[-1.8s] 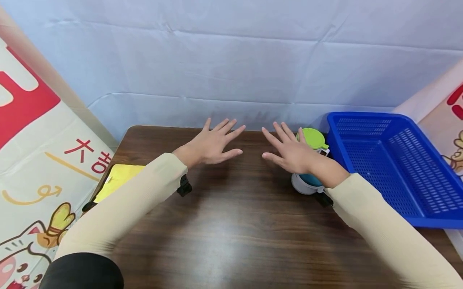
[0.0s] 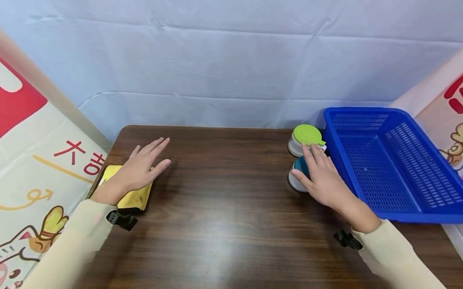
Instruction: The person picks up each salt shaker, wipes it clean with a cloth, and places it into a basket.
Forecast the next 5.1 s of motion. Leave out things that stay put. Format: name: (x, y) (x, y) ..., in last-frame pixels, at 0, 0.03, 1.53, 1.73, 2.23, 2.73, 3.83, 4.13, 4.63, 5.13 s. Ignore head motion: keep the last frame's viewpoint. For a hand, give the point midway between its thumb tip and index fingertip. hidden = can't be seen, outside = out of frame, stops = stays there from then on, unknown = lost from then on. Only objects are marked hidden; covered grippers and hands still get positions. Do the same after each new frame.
left hand: (175, 150) (174, 150) (150, 171) (150, 171) (149, 170) (149, 170) (148, 173) (150, 179) (148, 182) (142, 174)
right hand: (302, 156) (304, 156) (332, 177) (332, 177) (327, 181) (329, 179) (326, 180) stops

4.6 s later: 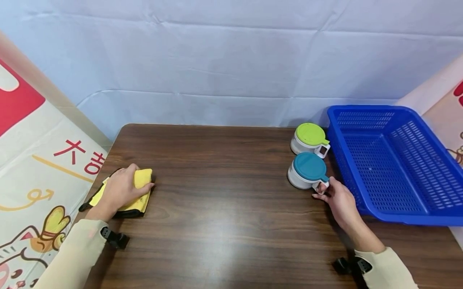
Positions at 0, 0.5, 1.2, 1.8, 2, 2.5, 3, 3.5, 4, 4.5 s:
yellow cloth with black trim: (127, 192) (131, 189) (138, 184) (148, 181) (153, 180) (166, 176) (178, 172) (188, 172) (205, 172) (217, 172)
salt shaker with teal lid: (307, 171) (307, 171) (306, 172) (300, 173) (299, 172) (294, 171) (291, 170) (285, 168) (278, 167) (272, 166)
left hand: (150, 181) (144, 174) (148, 167) (158, 163) (164, 162) (172, 156) (184, 151) (196, 151) (222, 150) (230, 150)
right hand: (330, 182) (329, 184) (330, 183) (328, 183) (327, 182) (323, 181) (319, 180) (315, 179) (309, 179) (303, 176)

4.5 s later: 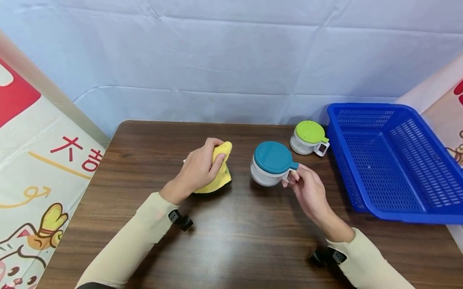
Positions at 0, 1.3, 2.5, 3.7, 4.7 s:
yellow cloth with black trim: (216, 170) (226, 174) (228, 177) (220, 176) (220, 186)
salt shaker with teal lid: (271, 164) (260, 162) (262, 159) stops
left hand: (229, 148) (242, 154) (244, 160) (251, 170) (261, 176)
right hand: (302, 174) (291, 170) (293, 168) (291, 167) (287, 167)

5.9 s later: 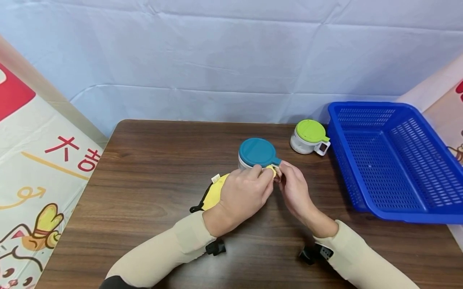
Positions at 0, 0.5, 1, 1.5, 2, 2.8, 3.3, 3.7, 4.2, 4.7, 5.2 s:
yellow cloth with black trim: (223, 191) (215, 188) (209, 183) (209, 182) (214, 181) (216, 170) (222, 172) (224, 175) (225, 178) (225, 183) (226, 186)
left hand: (271, 178) (262, 176) (250, 169) (249, 167) (245, 164) (234, 148) (236, 148) (241, 152) (243, 157) (247, 163) (254, 171)

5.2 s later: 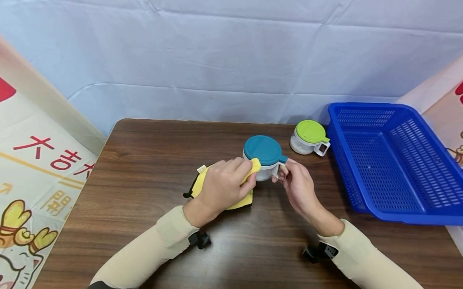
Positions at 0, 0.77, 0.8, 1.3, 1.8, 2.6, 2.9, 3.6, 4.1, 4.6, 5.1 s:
yellow cloth with black trim: (226, 186) (226, 188) (226, 188) (228, 188) (230, 190) (231, 193) (231, 192) (226, 190) (223, 187) (221, 181) (217, 174)
left hand: (254, 172) (265, 175) (266, 175) (270, 178) (270, 178) (263, 180) (261, 179) (251, 174) (246, 169) (241, 163) (233, 154)

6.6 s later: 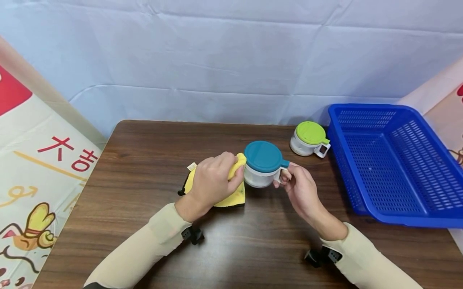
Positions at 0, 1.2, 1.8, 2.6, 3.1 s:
yellow cloth with black trim: (221, 183) (226, 188) (230, 193) (234, 196) (238, 198)
left hand: (240, 166) (254, 176) (261, 182) (271, 182) (278, 186)

